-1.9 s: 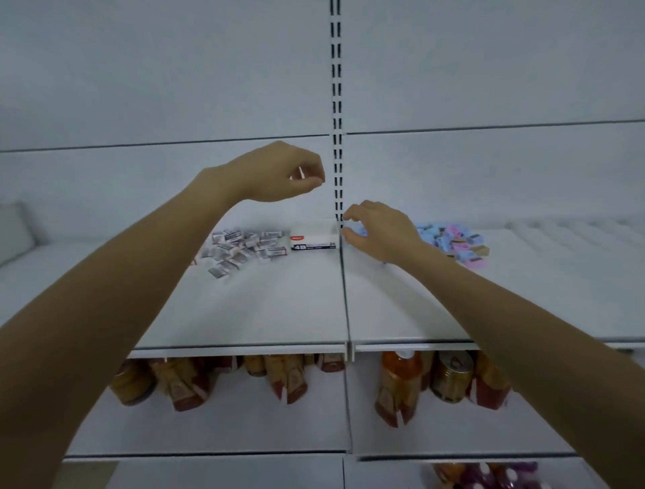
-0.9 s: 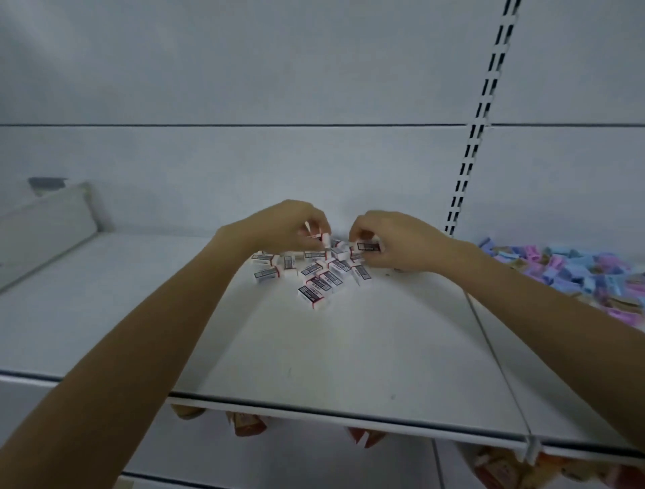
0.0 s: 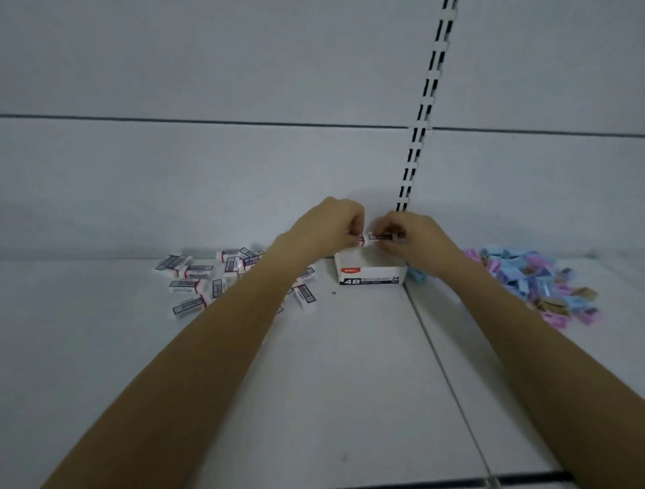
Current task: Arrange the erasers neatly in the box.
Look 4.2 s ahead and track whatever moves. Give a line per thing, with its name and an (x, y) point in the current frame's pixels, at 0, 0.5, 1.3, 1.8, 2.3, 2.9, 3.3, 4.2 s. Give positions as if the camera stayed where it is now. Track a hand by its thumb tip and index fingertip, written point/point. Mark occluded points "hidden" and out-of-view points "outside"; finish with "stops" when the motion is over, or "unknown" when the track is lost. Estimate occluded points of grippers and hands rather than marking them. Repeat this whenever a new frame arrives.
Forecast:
white sleeved eraser: (359, 240) (356, 257) (355, 254) hidden hidden hidden hidden hidden
white sleeved eraser: (380, 237) (377, 255) (373, 254) (373, 257) (373, 259) hidden hidden hidden
white sleeved eraser: hidden hidden hidden hidden (277, 260) (322, 244) (354, 253) (351, 260)
white sleeved eraser: (304, 296) (304, 296) (304, 296) (304, 296) (312, 305) (367, 250) (376, 250) (371, 260)
left hand: (353, 236)/(356, 231) (352, 248)/(351, 245) (362, 252)/(340, 262) (295, 240)/(299, 240) (271, 276)/(292, 268) (323, 242)/(328, 236) (355, 257)/(355, 249) (341, 250)/(345, 255)
right hand: (383, 242)/(376, 235) (384, 248)/(372, 252) (387, 241)/(381, 254) (361, 252)/(352, 249) (322, 299)/(303, 299) (360, 250)/(355, 245) (388, 245)/(381, 240) (390, 246)/(374, 252)

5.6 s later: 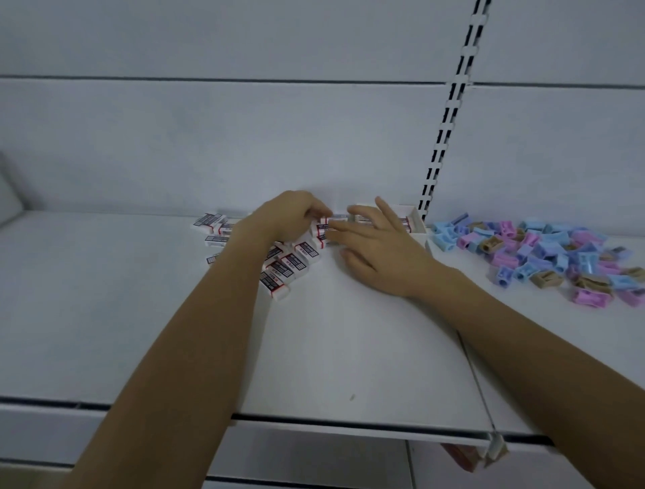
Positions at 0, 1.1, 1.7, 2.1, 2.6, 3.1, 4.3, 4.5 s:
white sleeved eraser: hidden (331, 207) (367, 221) (369, 223) (375, 225) (375, 225) (368, 226) (368, 226)
white sleeved eraser: (322, 231) (347, 221) (398, 222) (396, 225) (397, 227) (397, 227) hidden hidden
left hand: (304, 211)/(329, 212) (337, 217)/(342, 200) (373, 220)/(374, 218) (372, 217)/(368, 225) (378, 223)/(364, 235) (381, 222)/(359, 237) (313, 198)/(327, 197) (320, 215)/(338, 216)
right hand: (346, 248)/(331, 235) (361, 233)/(347, 210) (408, 216)/(404, 209) (409, 219)/(403, 216) (407, 221)/(406, 222) (409, 228)/(401, 229) (387, 222)/(379, 227) (381, 225)/(374, 229)

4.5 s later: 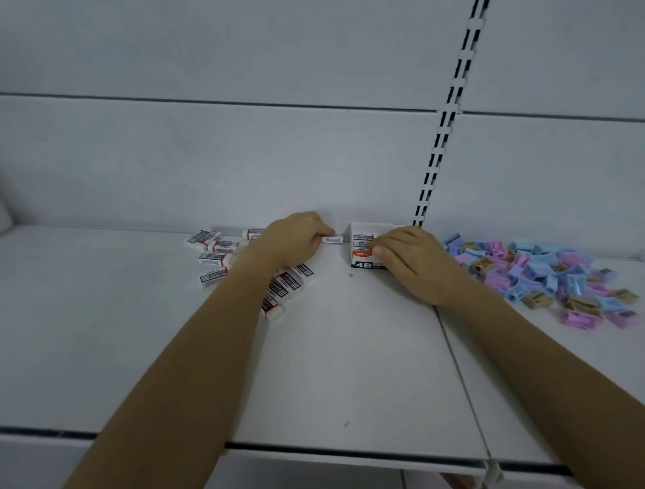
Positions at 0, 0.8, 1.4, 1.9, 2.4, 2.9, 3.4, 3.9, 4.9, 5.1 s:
white sleeved eraser: (333, 239) (333, 239) (333, 239) (335, 243) (343, 220) (400, 216) (400, 234) (388, 243) stops
white sleeved eraser: hidden hidden (313, 241) (319, 235) (340, 234) (361, 234) (368, 236) (364, 243) stops
left hand: (315, 233)/(333, 235) (301, 241)/(318, 234) (311, 241)/(318, 234) (327, 242)/(331, 235) (340, 228)/(342, 208) (358, 238)/(372, 209) (374, 236)/(366, 227) (371, 243)/(365, 252) (373, 255)/(372, 244) (363, 233)/(360, 231)
right hand: (375, 245)/(368, 248) (376, 245)/(367, 249) (375, 244)/(367, 249) (375, 244)/(368, 250) (373, 238)/(370, 224) (400, 216)/(403, 205) (392, 234)/(391, 226) (397, 247)/(388, 251) (393, 262)/(397, 251) (389, 256)/(391, 238)

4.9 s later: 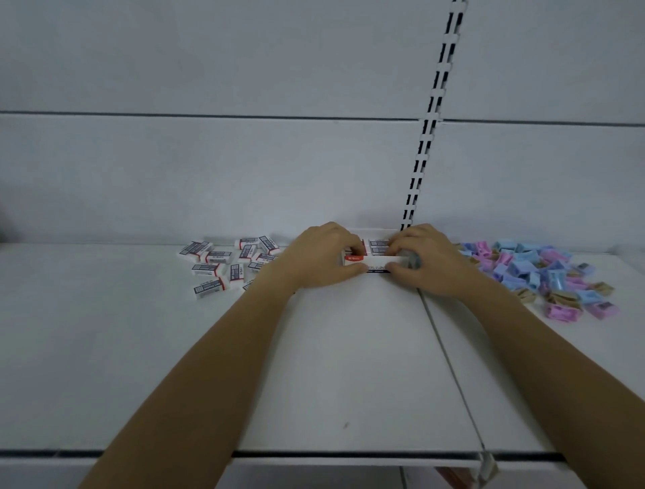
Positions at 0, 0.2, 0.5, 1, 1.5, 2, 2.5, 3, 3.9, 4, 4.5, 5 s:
white sleeved eraser: hidden hidden hidden hidden hidden (254, 264) (243, 261) (245, 261) (364, 235) (370, 242) (364, 247) (364, 242)
white sleeved eraser: hidden hidden hidden hidden (283, 260) (288, 265) (291, 257) (286, 264) (388, 229) (389, 233) (382, 247) (380, 245)
left hand: (364, 259)/(362, 248) (353, 238)/(350, 236) (284, 221)/(300, 221) (248, 247)/(261, 245) (233, 247)/(254, 245) (249, 262)/(270, 256) (228, 253)/(257, 248) (248, 254)/(263, 248) (362, 230)/(363, 230) (364, 236)/(367, 238) (357, 233)/(350, 247) (364, 238)/(359, 249)
right hand: (384, 265)/(387, 254) (380, 259)/(381, 242) (344, 253)/(341, 246) (293, 254)/(265, 245) (297, 258)/(282, 257) (295, 264)/(287, 258) (308, 253)/(292, 251) (301, 258)/(284, 254) (401, 225)/(389, 223) (402, 229)/(391, 226) (393, 240)/(380, 237) (392, 238)/(376, 248)

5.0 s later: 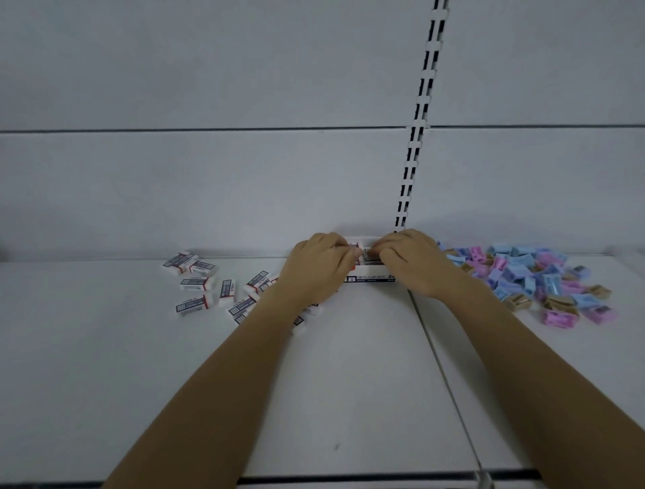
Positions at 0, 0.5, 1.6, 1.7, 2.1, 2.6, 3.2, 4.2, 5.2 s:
white sleeved eraser: (355, 252) (355, 249) (340, 257) (340, 257) (340, 257) (340, 257) hidden hidden hidden
white sleeved eraser: hidden hidden hidden hidden (253, 274) (255, 274) (257, 264) (338, 239) (353, 252)
white sleeved eraser: hidden hidden hidden hidden (273, 290) (269, 289) (297, 276) (398, 231) (374, 251)
left hand: (355, 248)/(352, 258) (358, 251)/(354, 254) (242, 273)/(250, 267) (247, 274)/(258, 273) (230, 264)/(254, 249) (235, 273)/(253, 269) (266, 276)/(270, 247) (359, 240)/(352, 238) (355, 255)/(349, 262)
right hand: (383, 247)/(369, 256) (380, 249)/(360, 246) (296, 308)/(287, 295) (289, 318)/(284, 301) (289, 320)/(286, 306) (282, 301)/(271, 291) (306, 281)/(303, 279) (388, 241)/(392, 222) (383, 253)/(385, 264)

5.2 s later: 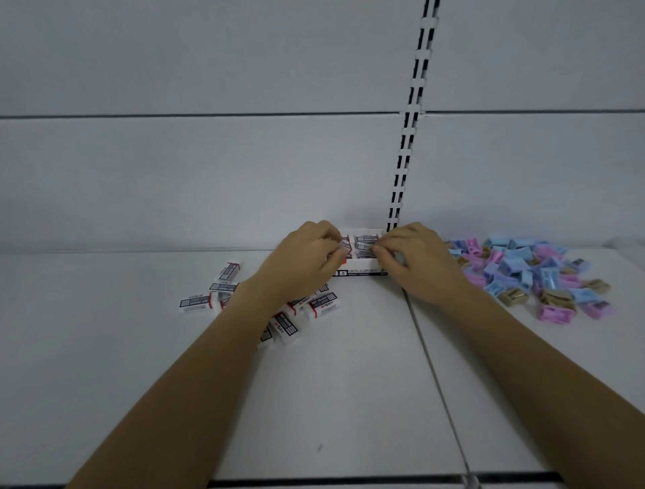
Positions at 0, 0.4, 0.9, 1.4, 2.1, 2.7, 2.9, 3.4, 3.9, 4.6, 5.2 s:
white sleeved eraser: hidden hidden (292, 282) (294, 282) (291, 265) (339, 249) (342, 250) (342, 251) (338, 254) (338, 254) hidden
white sleeved eraser: (318, 284) (318, 284) (318, 284) (317, 283) (324, 303) (369, 250) (368, 251) (365, 252) (363, 253) (363, 253) hidden
white sleeved eraser: (299, 300) (299, 300) (299, 300) (299, 300) (299, 300) (299, 300) (299, 300) (299, 300) (299, 300) (304, 278) (338, 248)
white sleeved eraser: (322, 305) (322, 305) (322, 305) (322, 305) (322, 305) (322, 305) (322, 305) (322, 305) (322, 305) (311, 309) (366, 255)
left hand: (346, 247)/(341, 255) (352, 254)/(344, 260) (295, 241)/(313, 244) (281, 276)/(311, 273) (296, 270)/(286, 263) (340, 244)/(343, 244) (343, 245)/(343, 244) (347, 243)/(336, 255) (321, 239)/(318, 244) (316, 270)/(321, 266) (342, 247)/(345, 244)
right hand: (375, 246)/(378, 257) (374, 246)/(373, 251) (361, 249)/(354, 234) (347, 281)/(314, 279) (328, 301)/(321, 293) (381, 247)/(375, 243) (378, 246)/(372, 242) (376, 245)/(377, 251) (364, 245)/(363, 252) (321, 315)/(315, 302) (378, 247)/(377, 241)

